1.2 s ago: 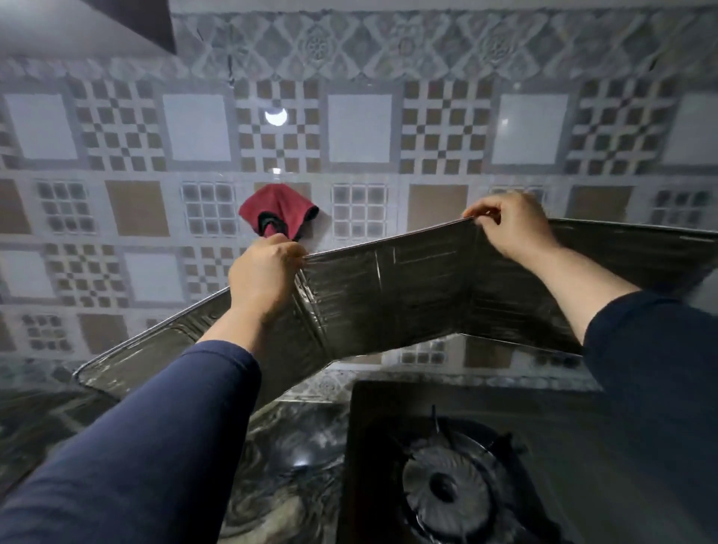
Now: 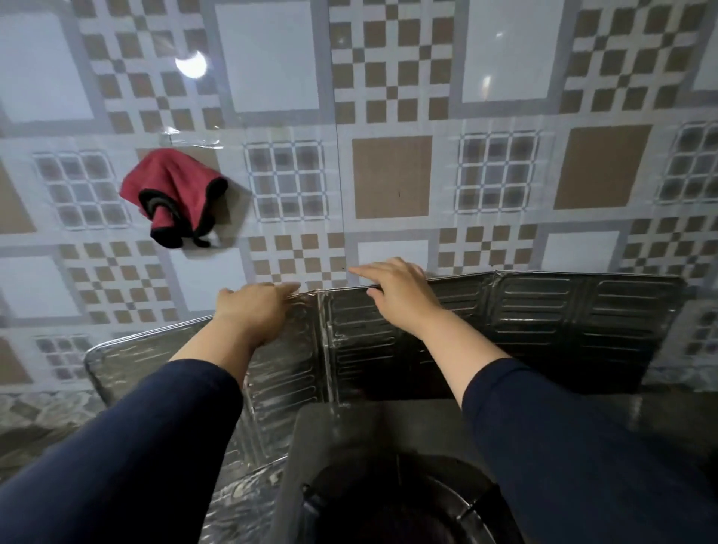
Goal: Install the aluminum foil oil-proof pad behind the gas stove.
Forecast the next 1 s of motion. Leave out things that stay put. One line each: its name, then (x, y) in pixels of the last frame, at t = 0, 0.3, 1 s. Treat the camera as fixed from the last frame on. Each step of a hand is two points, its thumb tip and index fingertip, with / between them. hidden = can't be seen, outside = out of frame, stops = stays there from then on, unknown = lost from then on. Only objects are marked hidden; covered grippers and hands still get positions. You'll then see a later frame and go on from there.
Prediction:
folding aluminum foil splash guard: (398, 353) (379, 357) (347, 356)
left hand: (285, 298)/(302, 277) (228, 321)/(258, 298) (267, 330)/(273, 329)
right hand: (372, 285)/(350, 264) (368, 287)/(327, 276) (335, 281)/(292, 268)

